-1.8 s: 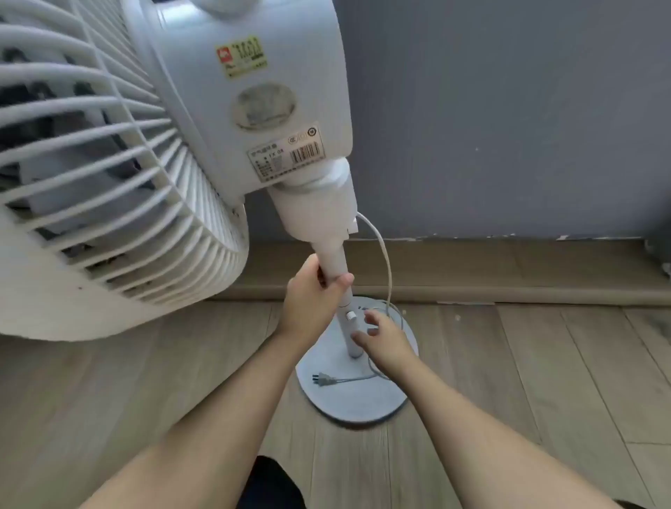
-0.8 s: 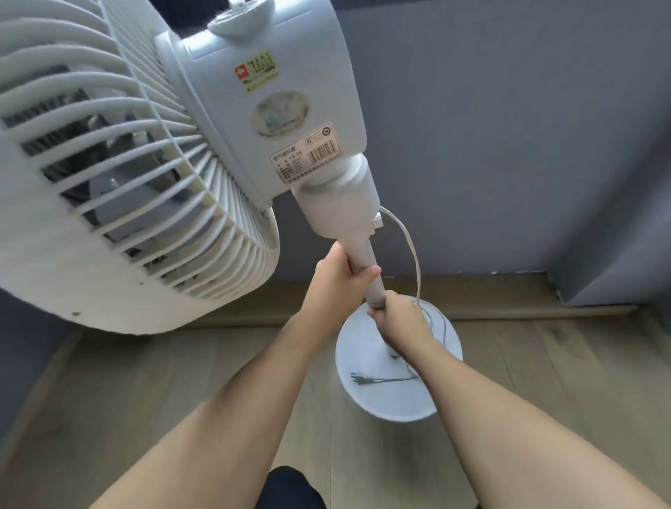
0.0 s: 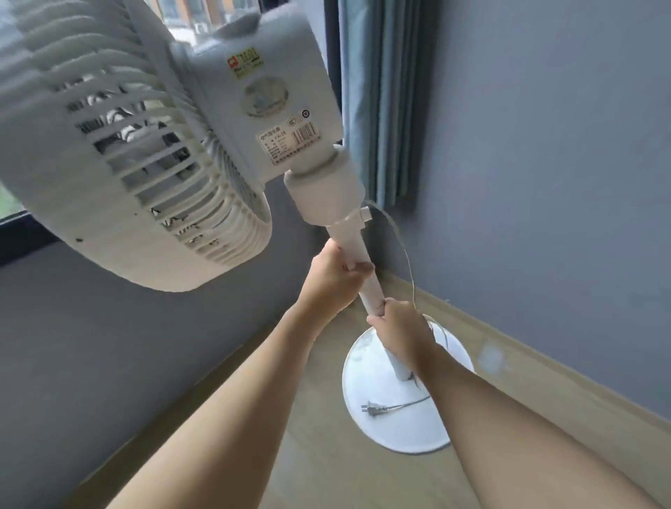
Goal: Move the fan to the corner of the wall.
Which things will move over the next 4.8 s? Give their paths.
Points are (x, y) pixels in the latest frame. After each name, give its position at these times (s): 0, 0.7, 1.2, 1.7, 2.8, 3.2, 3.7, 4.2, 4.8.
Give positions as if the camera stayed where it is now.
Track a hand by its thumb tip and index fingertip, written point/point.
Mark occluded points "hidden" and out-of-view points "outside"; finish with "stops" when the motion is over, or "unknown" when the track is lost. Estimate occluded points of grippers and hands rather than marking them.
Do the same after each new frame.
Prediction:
white pedestal fan: (236, 142) outside outside hidden hidden hidden outside outside outside
white fan power cord: (413, 294) outside outside hidden hidden hidden outside outside outside
left hand: (367, 263)/(359, 252) outside outside unknown
right hand: (373, 315)/(381, 314) outside outside unknown

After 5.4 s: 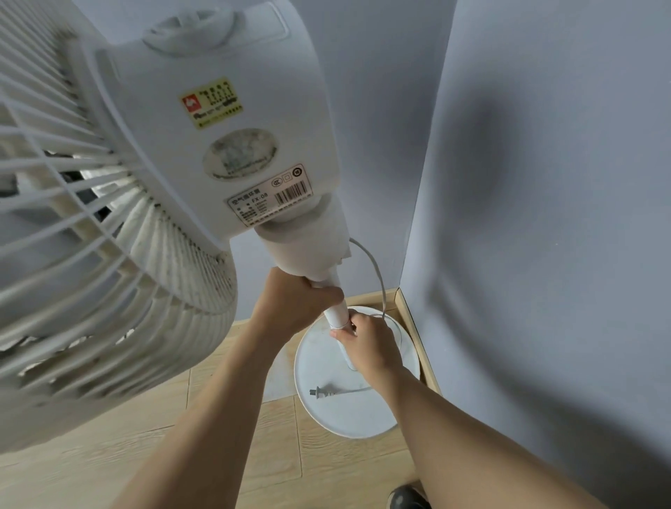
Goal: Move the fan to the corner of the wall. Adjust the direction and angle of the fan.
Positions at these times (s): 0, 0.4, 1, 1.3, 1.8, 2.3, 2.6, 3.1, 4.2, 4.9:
white pedestal fan: (194, 205) (202, 198) (215, 194) (226, 193) (244, 194) (225, 175) (209, 168) (194, 168) (188, 170) (178, 177)
white fan power cord: (384, 310) (386, 313) (384, 348) (380, 367) (371, 394) (371, 394) (371, 394) (371, 394) (371, 394) (388, 370)
left hand: (334, 297)/(320, 286) (339, 292)/(326, 283) (342, 286)/(311, 323) (318, 289)/(311, 308) (301, 385)/(307, 315) (169, 366)/outside (155, 361)/outside (134, 358)/outside (115, 346)/outside (311, 277)/(342, 224)
right hand: (334, 327)/(341, 324) (347, 339)/(356, 343) (395, 313)/(387, 332) (396, 293)/(388, 293) (310, 46)/(277, 98) (242, 1)/(233, 79) (240, 14)/(260, 90) (233, 2)/(255, 78) (247, 23)/(267, 74) (376, 289)/(372, 280)

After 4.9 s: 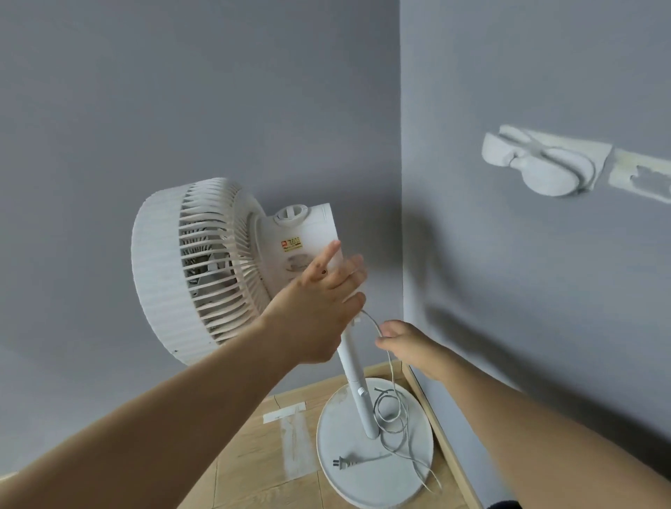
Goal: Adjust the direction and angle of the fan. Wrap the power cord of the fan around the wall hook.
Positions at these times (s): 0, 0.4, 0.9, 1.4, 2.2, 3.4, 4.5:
white fan power cord: (392, 399) (444, 418) (481, 403) (505, 290) (500, 112) outside (602, 193)
left hand: (335, 321)/(349, 292) (361, 310)/(356, 311) (407, 259)/(395, 280) (431, 175)/(396, 193) (475, 62)/(442, 90) (524, 132)/(515, 136) (570, 132)/(518, 152)
right hand: (377, 339)/(374, 335) (412, 344)/(413, 351) (462, 336)/(471, 355) (473, 221)/(468, 227) (471, 181)/(494, 188) outside (559, 238)/(521, 234)

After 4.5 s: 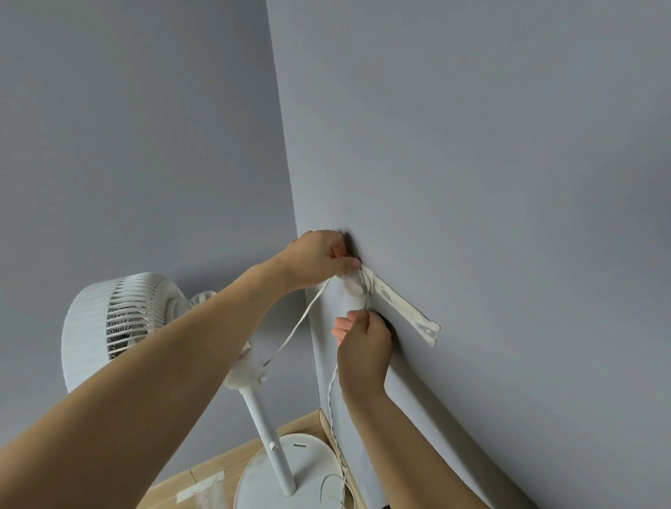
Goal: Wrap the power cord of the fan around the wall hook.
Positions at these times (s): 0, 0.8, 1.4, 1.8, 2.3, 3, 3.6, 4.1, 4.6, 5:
white fan power cord: (365, 299) (307, 313) (307, 306) (277, 283) (291, 264) (303, 138) (276, 159) (283, 64) (347, 130) (326, 240)
left hand: (358, 262)/(341, 267) (297, 300)/(312, 300) (302, 278)/(304, 288) (313, 214)/(312, 226) (328, 203)/(330, 216) (262, 62)/(259, 50) (196, 94)/(176, 113) outside (269, 120)/(260, 147) (278, 316)/(262, 333)
right hand: (364, 318)/(343, 316) (330, 286)/(316, 294) (337, 282)/(326, 274) (311, 303)/(305, 304) (309, 292)/(303, 290) (334, 183)/(320, 163) (369, 209)/(377, 194) (374, 237)/(389, 224) (369, 268)/(375, 253) (377, 300)/(360, 274)

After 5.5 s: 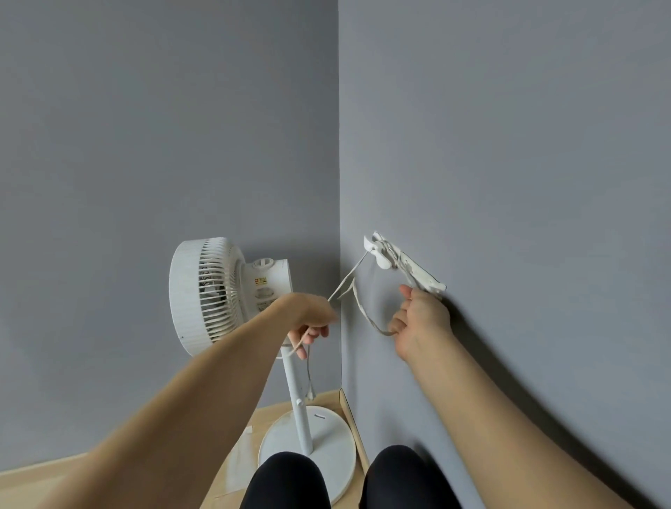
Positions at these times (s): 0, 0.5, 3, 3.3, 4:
white fan power cord: (362, 306) (351, 312) (369, 245) (373, 291) (375, 293)
left hand: (329, 321)/(323, 341) (275, 303)/(271, 299) (327, 113)/(319, 113) (303, 250)/(302, 251) (324, 322)/(325, 321)

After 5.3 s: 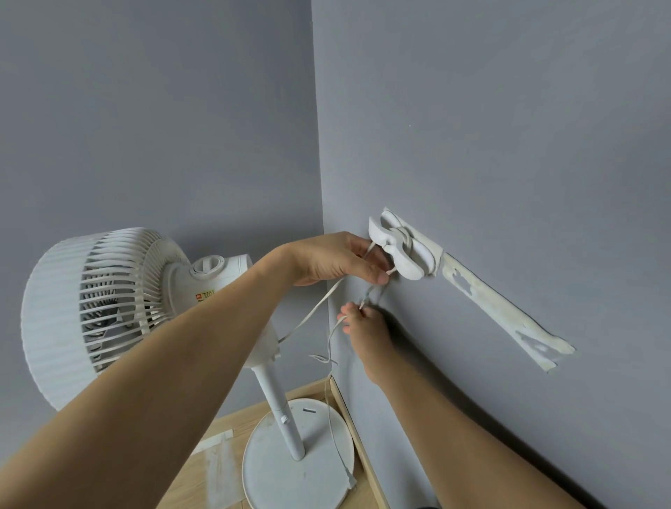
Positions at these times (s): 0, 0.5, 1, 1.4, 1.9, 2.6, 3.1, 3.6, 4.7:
white fan power cord: (362, 299) (352, 285) (333, 251) (381, 141) outside hidden (531, 388) (488, 359) (404, 283)
left hand: (385, 282)/(389, 276) (372, 250)/(381, 247) (368, 189)/(367, 173) (314, 23)/(343, 27) outside outside (413, 220)/(416, 220) (409, 240)/(409, 235) (372, 203)/(378, 208)
right hand: (347, 304)/(335, 315) (346, 294)/(346, 301) (355, 312)/(363, 316) (369, 248)/(347, 238) outside unknown

